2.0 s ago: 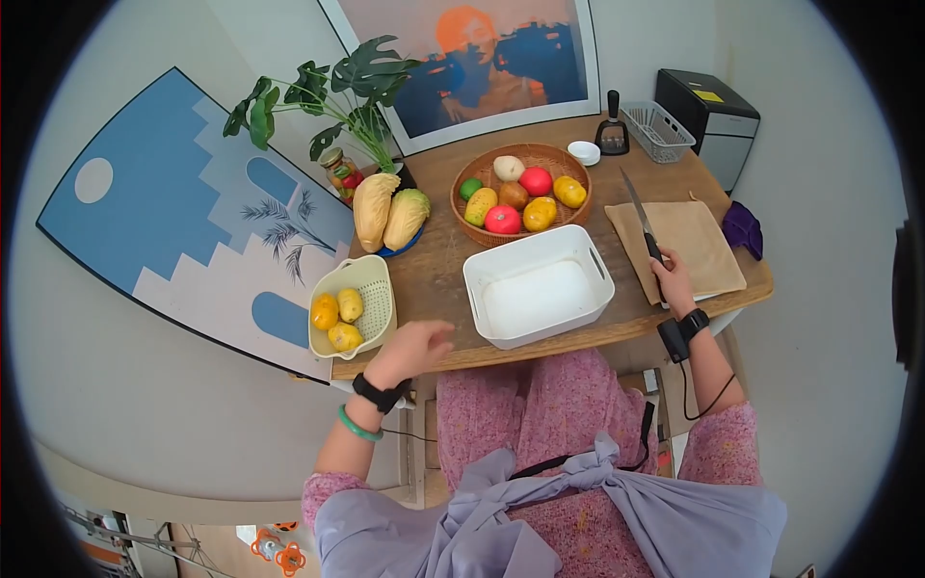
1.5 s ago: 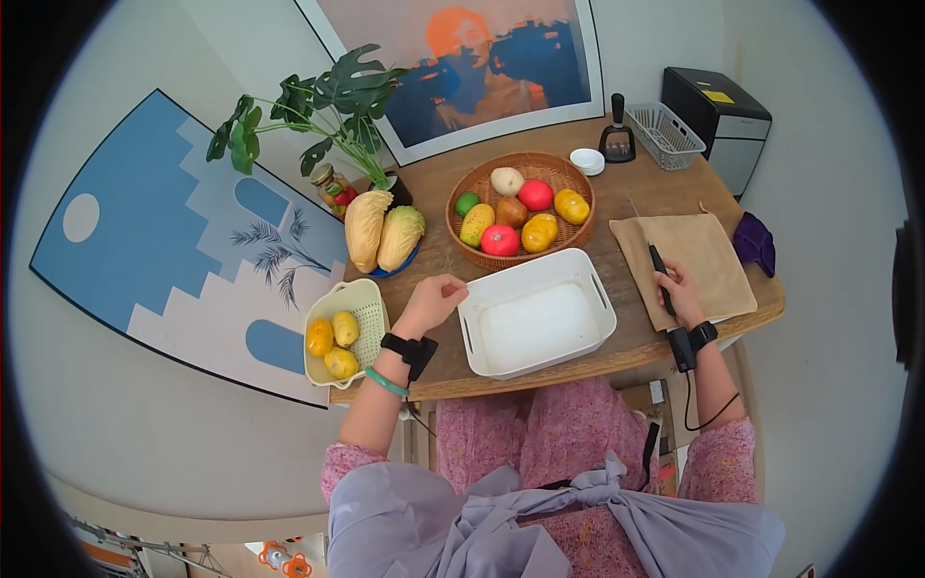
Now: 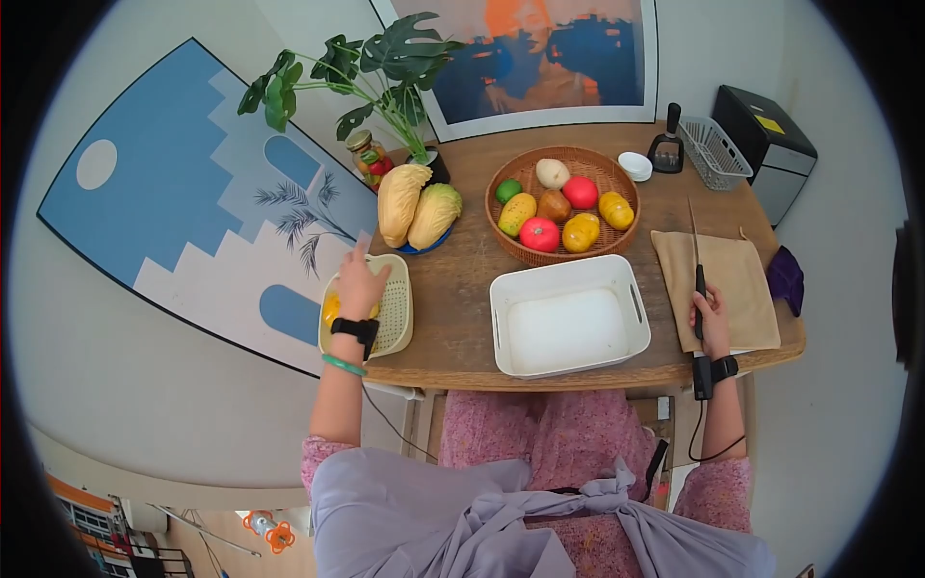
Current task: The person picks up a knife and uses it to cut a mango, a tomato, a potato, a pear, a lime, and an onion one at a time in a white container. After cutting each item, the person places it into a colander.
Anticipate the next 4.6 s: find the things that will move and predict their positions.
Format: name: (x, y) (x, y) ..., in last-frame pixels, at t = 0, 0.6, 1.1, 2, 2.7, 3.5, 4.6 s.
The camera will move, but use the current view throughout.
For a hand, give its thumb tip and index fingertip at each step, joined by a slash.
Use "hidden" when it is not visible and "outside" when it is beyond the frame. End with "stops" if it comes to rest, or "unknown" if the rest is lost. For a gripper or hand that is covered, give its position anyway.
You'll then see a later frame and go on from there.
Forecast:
black-handled kitchen knife: (698, 260) (697, 261) (696, 260) (698, 261) (631, 280) (598, 318) (594, 326)
yellow speckled mango: (516, 214) (516, 214) (521, 209) (553, 321) (547, 318) (553, 326) (562, 325)
left hand: (390, 268)/(362, 245) (528, 226)/(508, 199) (526, 227)/(505, 201) (545, 343)/(537, 295) (538, 337)/(538, 290) (533, 337)/(536, 310) (551, 344)/(537, 325)
right hand: (695, 293)/(699, 282) (694, 295)/(698, 283) (694, 295)/(698, 282) (691, 294)/(697, 282) (650, 338)/(651, 317) (613, 364)/(623, 345) (610, 367)/(619, 354)

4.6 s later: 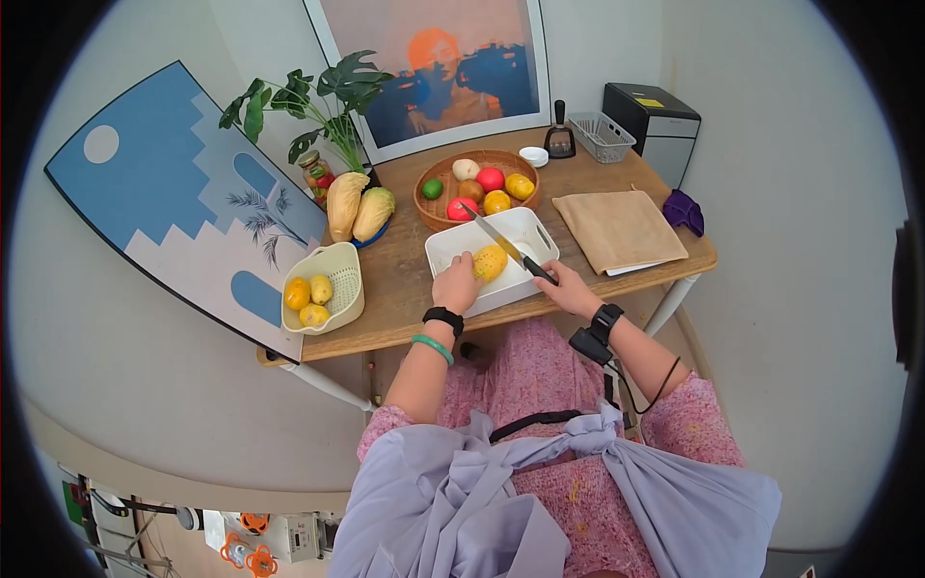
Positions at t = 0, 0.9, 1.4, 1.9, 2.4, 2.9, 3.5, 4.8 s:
right hand: (535, 281)/(541, 274) (535, 281)/(539, 273) (530, 272)/(533, 261) (532, 270)/(531, 250) (528, 270)/(528, 251) (528, 269)/(528, 249) (528, 271)/(529, 252) (521, 276)/(523, 258)

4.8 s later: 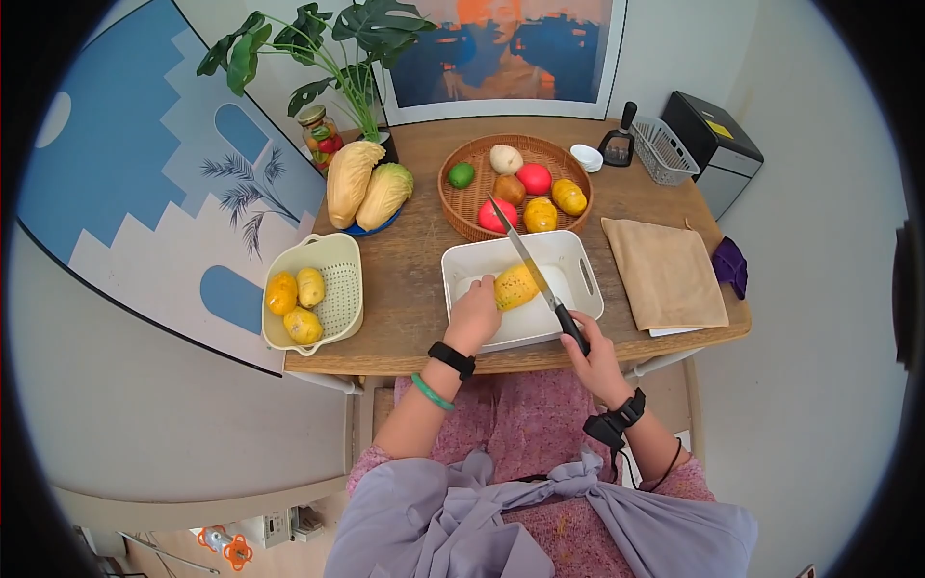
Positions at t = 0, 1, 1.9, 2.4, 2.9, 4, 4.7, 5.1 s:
left hand: (497, 311)/(490, 282) (500, 312)/(492, 279) (517, 322)/(491, 305) (506, 300)/(502, 274) (506, 305)/(501, 272) (507, 306)/(496, 285) stops

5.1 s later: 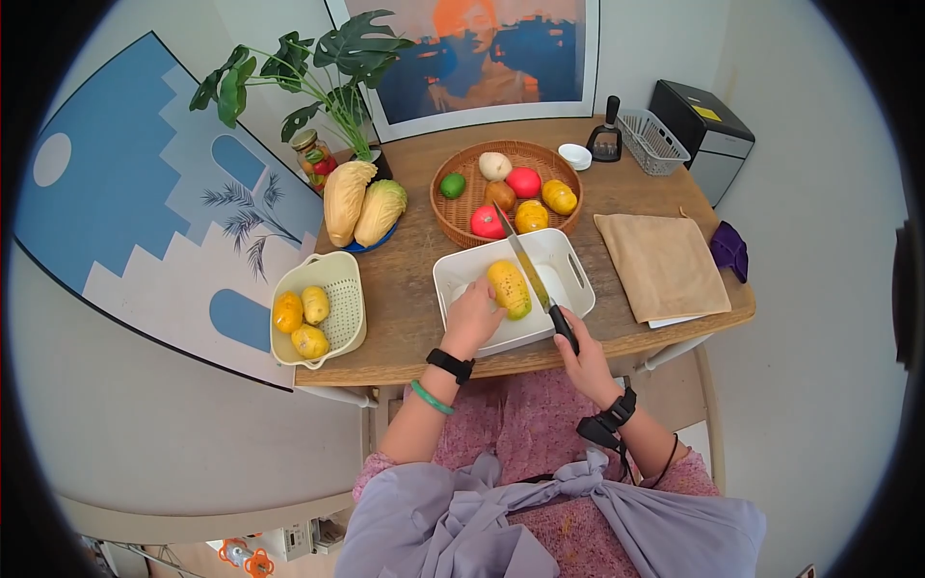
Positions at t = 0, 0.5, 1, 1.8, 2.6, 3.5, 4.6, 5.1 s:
black-handled kitchen knife: (539, 288) (539, 288) (533, 292) (545, 286) (573, 280) (570, 281) hidden (553, 279)
yellow speckled mango: (507, 289) (507, 289) (510, 288) (521, 283) (538, 276) (522, 300) (524, 290) (523, 291)
left hand: (501, 311)/(489, 294) (502, 312)/(490, 294) (502, 310)/(491, 292) (512, 316)/(513, 284) (520, 289)/(529, 250) (522, 311)/(510, 276) (518, 310)/(502, 278) (515, 313)/(501, 283)
right hand: (558, 337)/(563, 308) (559, 338)/(563, 309) (556, 342)/(559, 312) (563, 338)/(569, 309) (582, 333)/(590, 304) (578, 337)/(588, 304) unknown

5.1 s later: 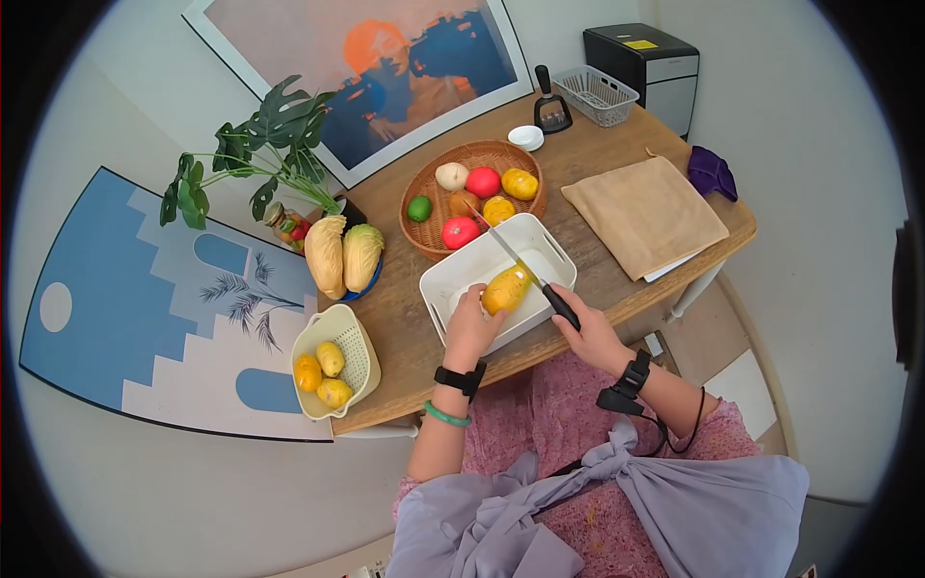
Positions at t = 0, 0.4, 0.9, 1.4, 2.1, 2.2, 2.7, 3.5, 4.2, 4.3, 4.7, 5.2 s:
black-handled kitchen knife: (526, 270) (522, 276) (514, 284) (509, 291) (521, 273) (521, 272) (529, 267) stops
right hand: (557, 319)/(555, 285) (554, 322)/(550, 288) (549, 328)/(544, 295) (546, 334)/(539, 299) (554, 319)/(548, 287) (555, 318)/(550, 284) stops

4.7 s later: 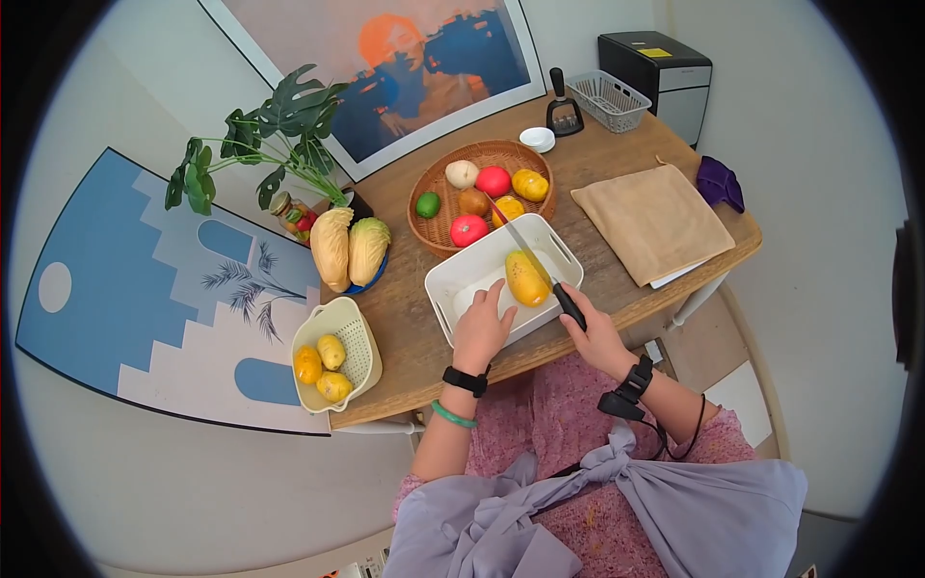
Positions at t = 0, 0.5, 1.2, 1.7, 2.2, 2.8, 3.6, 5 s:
yellow speckled mango: (528, 277) (528, 277) (522, 276) (517, 283) (521, 279) (514, 281) stops
left hand: (514, 311)/(499, 282) (515, 310)/(490, 281) (523, 295)/(500, 281) (518, 299)/(494, 282) (519, 287)/(486, 279) (508, 285)/(484, 280) (512, 291)/(483, 283) (505, 304)/(505, 273)

